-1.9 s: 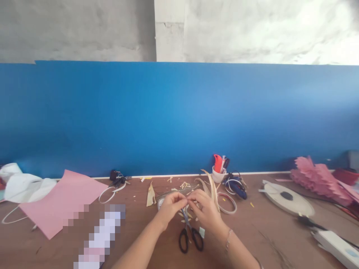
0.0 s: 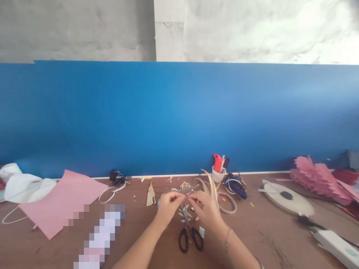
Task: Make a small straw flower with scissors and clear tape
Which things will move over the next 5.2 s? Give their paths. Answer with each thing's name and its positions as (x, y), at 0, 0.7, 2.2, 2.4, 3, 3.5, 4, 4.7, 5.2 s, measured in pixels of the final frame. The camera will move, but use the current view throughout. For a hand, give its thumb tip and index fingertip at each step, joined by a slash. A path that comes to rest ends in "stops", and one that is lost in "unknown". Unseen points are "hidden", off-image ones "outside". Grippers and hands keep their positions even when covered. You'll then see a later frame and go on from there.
left hand: (184, 196)/(186, 199) (184, 200)/(185, 189) (182, 198)/(185, 201) (182, 197)/(184, 198) (180, 195)/(182, 201) (183, 197)/(183, 202) (182, 196)/(182, 202) (181, 200)/(184, 191) (182, 199)/(186, 201)

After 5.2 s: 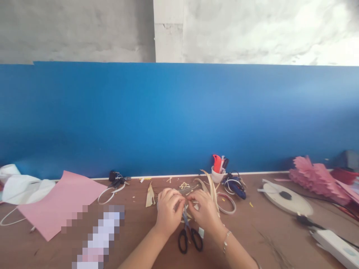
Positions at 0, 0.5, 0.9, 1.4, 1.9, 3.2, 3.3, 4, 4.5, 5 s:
right hand: (191, 201)/(188, 204) (190, 198)/(188, 203) (189, 195)/(189, 198) (189, 197)/(191, 201) (189, 196)/(188, 193) (188, 195)/(187, 202) (188, 195)/(187, 200) (188, 201)/(181, 200) (189, 200)/(187, 203) (191, 201)/(188, 204)

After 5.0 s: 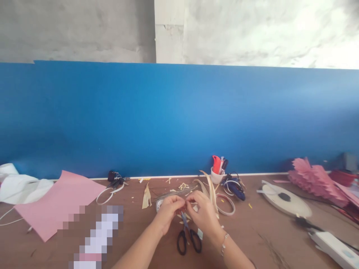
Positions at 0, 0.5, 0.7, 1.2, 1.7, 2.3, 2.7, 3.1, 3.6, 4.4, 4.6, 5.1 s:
left hand: (187, 202)/(185, 205) (185, 201)/(183, 205) (186, 204)/(183, 207) (185, 201)/(184, 205) (185, 198)/(182, 204) (184, 197)/(183, 203) (182, 195)/(181, 201) (185, 197)/(183, 205) (185, 197)/(185, 198) (182, 196)/(185, 194) (185, 201)/(186, 201) (182, 200)/(184, 203)
right hand: (190, 202)/(187, 205) (190, 203)/(188, 206) (190, 204)/(188, 207) (190, 203)/(188, 207) (187, 200)/(186, 206) (188, 200)/(185, 203) (192, 197)/(190, 202) (187, 201)/(184, 198) (189, 201)/(184, 201) (189, 199)/(186, 201) stops

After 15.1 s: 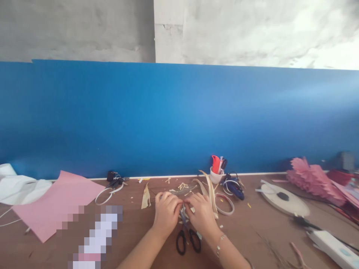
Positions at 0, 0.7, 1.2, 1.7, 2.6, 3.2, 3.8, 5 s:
right hand: (187, 202)/(185, 206) (187, 201)/(185, 205) (188, 201)/(185, 199) (188, 199)/(189, 204) (191, 200)/(186, 197) (189, 202)/(186, 204) (184, 201)/(183, 207) (189, 200)/(188, 205)

